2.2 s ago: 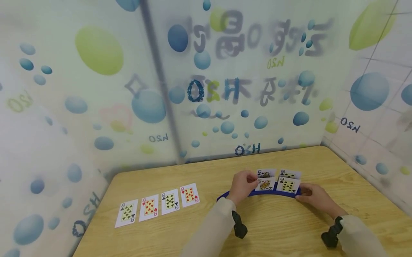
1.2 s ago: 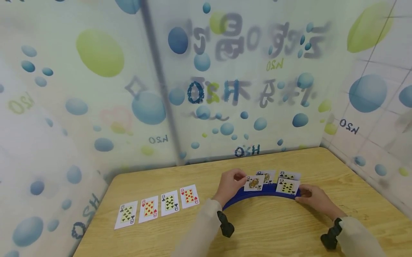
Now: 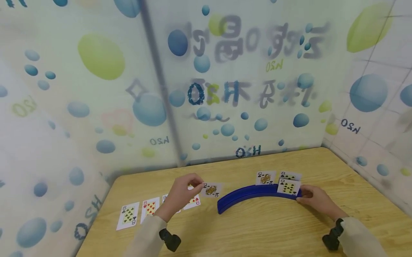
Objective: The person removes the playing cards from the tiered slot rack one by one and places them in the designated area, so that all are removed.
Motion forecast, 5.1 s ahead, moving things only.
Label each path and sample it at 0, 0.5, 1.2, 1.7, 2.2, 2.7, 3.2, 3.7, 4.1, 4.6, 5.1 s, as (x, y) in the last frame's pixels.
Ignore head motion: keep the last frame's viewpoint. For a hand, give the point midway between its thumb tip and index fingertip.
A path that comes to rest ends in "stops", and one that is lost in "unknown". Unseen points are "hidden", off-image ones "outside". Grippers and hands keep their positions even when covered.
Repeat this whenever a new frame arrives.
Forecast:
queen of clubs playing card: (211, 190) (182, 196) (145, 213) (132, 230) (124, 242) (123, 244) stops
left hand: (201, 185) (171, 191) (135, 203) (124, 217) (113, 232) (113, 236) (113, 239) (112, 241) (112, 240) (134, 223) (176, 202)

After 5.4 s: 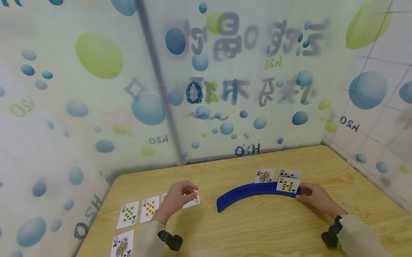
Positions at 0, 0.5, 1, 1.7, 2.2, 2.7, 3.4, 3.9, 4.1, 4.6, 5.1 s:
queen of spades playing card: (265, 176) (265, 176) (265, 176) (264, 177) (258, 176) (246, 175) (216, 175) (194, 185) (187, 190) (169, 204) (155, 219)
left hand: (195, 192) (228, 177) (250, 171) (257, 173) (250, 171) (239, 169) (207, 169) (184, 180) (177, 183) (160, 195) (145, 210)

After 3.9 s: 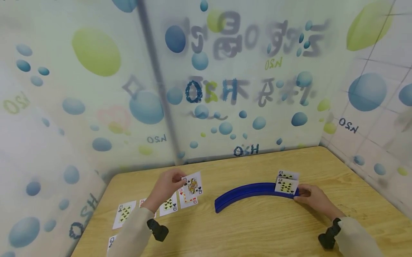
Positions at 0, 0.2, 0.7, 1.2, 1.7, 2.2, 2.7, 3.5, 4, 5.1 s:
queen of spades playing card: (192, 186) (185, 190) (167, 204) (153, 220) (142, 235) (143, 240) (143, 240) (141, 237) stops
left hand: (183, 180) (175, 183) (158, 195) (143, 210) (132, 224) (134, 229) (134, 230) (156, 216) (200, 201) (271, 181)

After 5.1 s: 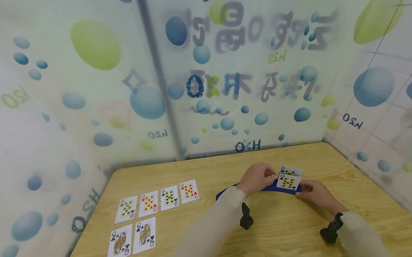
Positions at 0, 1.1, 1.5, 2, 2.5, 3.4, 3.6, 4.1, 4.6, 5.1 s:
nine of spades playing card: (288, 182) (289, 182) (289, 184) (288, 184) (282, 183) (238, 187) (224, 188) (195, 202) (175, 218) (168, 225)
left hand: (273, 177) (280, 175) (280, 178) (281, 180) (272, 177) (227, 178) (213, 180) (183, 192) (166, 206) (158, 214)

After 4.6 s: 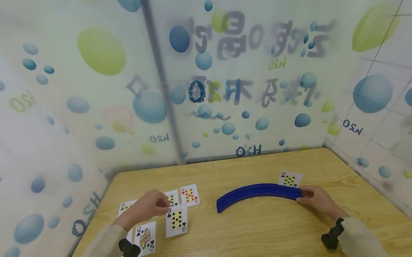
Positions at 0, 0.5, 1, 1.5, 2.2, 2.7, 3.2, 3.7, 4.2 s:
nine of spades playing card: (176, 221) (169, 228) (170, 229) (172, 230) stops
left hand: (167, 210) (158, 217) (157, 218) (159, 220) (159, 221) (160, 220) (176, 211) (203, 199) (231, 190)

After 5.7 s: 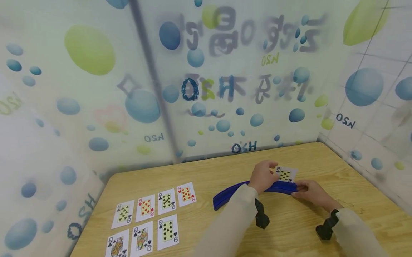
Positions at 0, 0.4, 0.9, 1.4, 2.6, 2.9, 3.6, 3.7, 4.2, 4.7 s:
ten of spades playing card: (286, 175) (286, 176) (284, 177) (278, 177) (256, 173) (250, 172) (222, 182) (218, 185) (198, 199) (192, 210)
left hand: (276, 170) (279, 173) (276, 175) (268, 174) (246, 169) (239, 167) (212, 175) (207, 178) (188, 191) (181, 202)

